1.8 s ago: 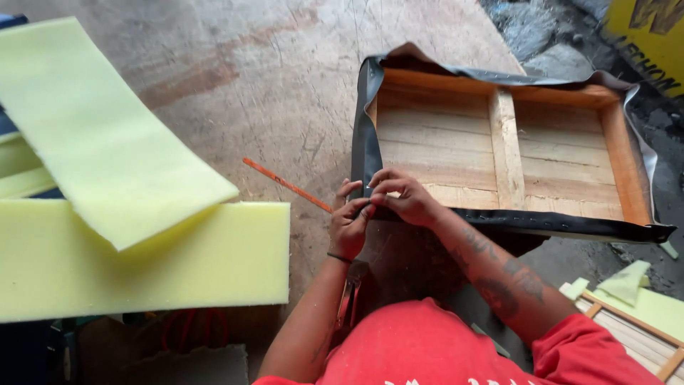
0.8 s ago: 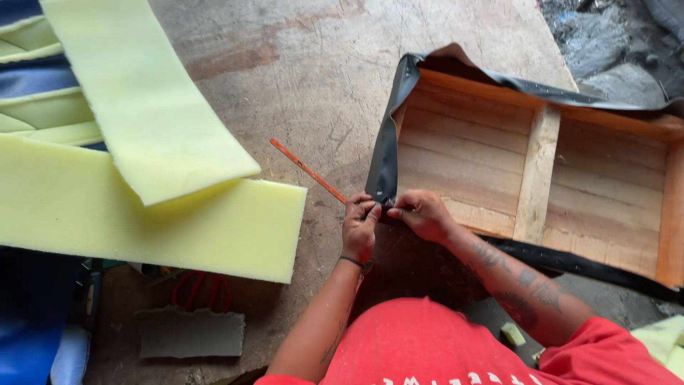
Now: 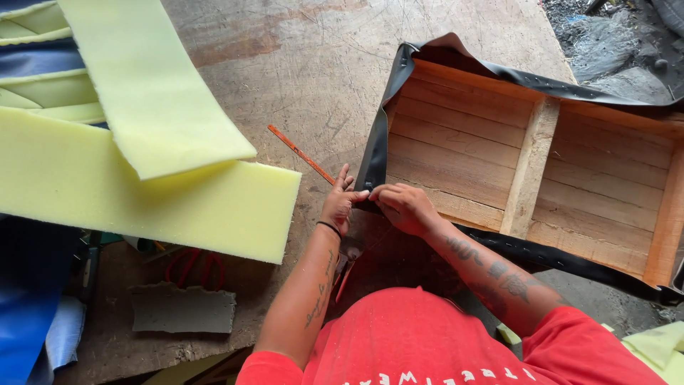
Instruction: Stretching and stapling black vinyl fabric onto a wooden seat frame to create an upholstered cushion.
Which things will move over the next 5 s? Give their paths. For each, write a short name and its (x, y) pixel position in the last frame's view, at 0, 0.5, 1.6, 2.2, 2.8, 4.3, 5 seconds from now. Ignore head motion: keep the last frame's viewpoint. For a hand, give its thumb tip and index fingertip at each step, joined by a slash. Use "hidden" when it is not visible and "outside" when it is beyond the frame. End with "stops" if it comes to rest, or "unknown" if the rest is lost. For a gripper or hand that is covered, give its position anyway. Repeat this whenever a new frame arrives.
wooden seat frame with black vinyl cover: (531, 166) (533, 168) (542, 169) (543, 171) (543, 173) (536, 174) (555, 174)
metal staple gun: (345, 269) (341, 260) (350, 208) (356, 216) (365, 229) (376, 239) (351, 258)
left hand: (371, 192)/(346, 165) (352, 279)/(330, 251) (347, 218)/(338, 221) (356, 234)/(342, 233) (366, 247)/(359, 244) (376, 263)/(372, 252) (356, 275)/(346, 265)
right hand: (377, 203)/(384, 206) (377, 199)/(385, 200) (378, 203)/(382, 206) (378, 200)/(387, 202) (375, 198)/(379, 199) (387, 179)/(380, 180) (412, 172)/(403, 175)

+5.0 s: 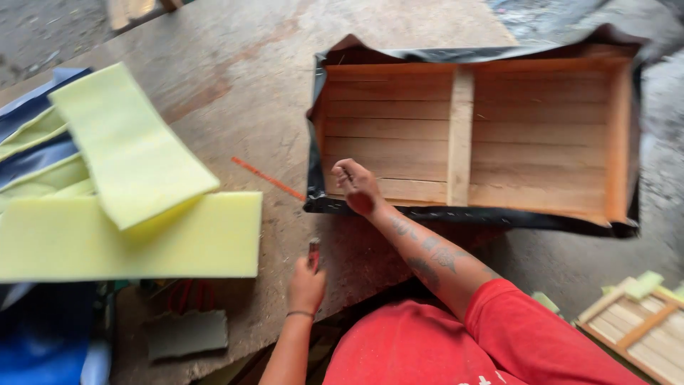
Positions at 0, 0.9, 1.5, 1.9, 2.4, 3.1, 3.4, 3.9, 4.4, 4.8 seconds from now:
wooden seat frame with black vinyl cover: (465, 137) (452, 139) (481, 126) (446, 76) (453, 55) (456, 56) (452, 57) (448, 63) (465, 51) (458, 56)
left hand: (321, 271)/(315, 264) (565, 216)/(557, 179) (570, 193)/(568, 194) (661, 57)/(635, 62) outside/(670, 25) outside/(670, 41) (671, 37)/(649, 49) (621, 63)/(617, 47) (589, 1)/outside (623, 35)/outside
right hand: (338, 168)/(334, 173) (634, 208)/(652, 193) outside/(667, 203) outside outside (679, 27)/(679, 46) outside (666, 54)/(650, 66) outside/(670, 52) (673, 34)/(675, 50)

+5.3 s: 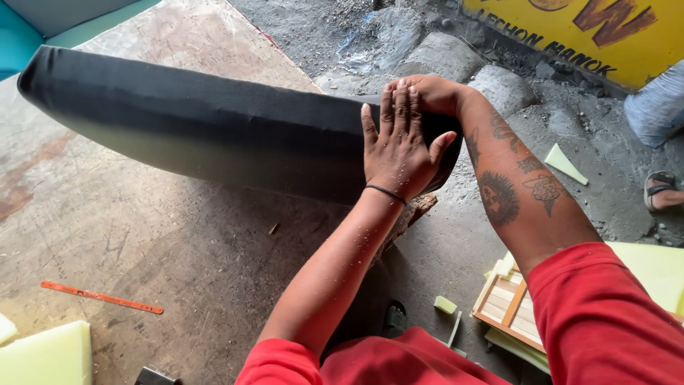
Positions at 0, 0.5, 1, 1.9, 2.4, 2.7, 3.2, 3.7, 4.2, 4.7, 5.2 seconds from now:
wooden seat frame with black vinyl cover: (244, 130) (252, 120) (258, 117) (262, 117) (266, 120) (257, 128) (250, 128) (245, 129) (241, 127) (240, 119) (251, 136)
left hand: (452, 134)/(413, 90) (436, 159)/(418, 114) (279, 104)/(247, 76) (273, 108)/(263, 94) (372, 125)/(352, 89) (424, 109)/(394, 100) (421, 104)/(391, 108) (422, 106)/(391, 111) (420, 102)/(393, 109) (417, 75)/(395, 103) (415, 93)/(400, 51)
right hand: (388, 97)/(378, 101) (385, 81)/(393, 89) (384, 74)/(396, 82) (384, 76)/(394, 85) (384, 85)/(395, 95) (399, 101)/(388, 109) (443, 128)/(456, 147) (463, 144)/(446, 169) (446, 138)/(455, 138) (389, 145)/(414, 98) (389, 106)/(375, 112)

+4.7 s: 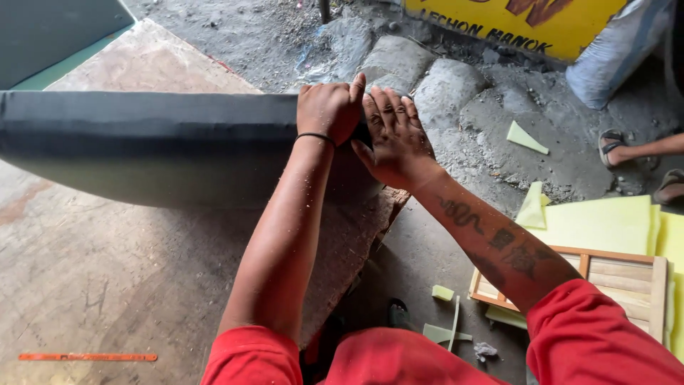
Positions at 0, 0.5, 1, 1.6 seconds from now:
wooden seat frame with black vinyl cover: (203, 145) (216, 160) (229, 193) (225, 208)
left hand: (364, 77)/(351, 107) (364, 94)/(344, 58) (240, 254)/(207, 268) (187, 318)/(180, 313)
right hand: (351, 146)/(365, 98) (344, 109)/(333, 118) (334, 142)/(346, 158) (334, 171)/(346, 187)

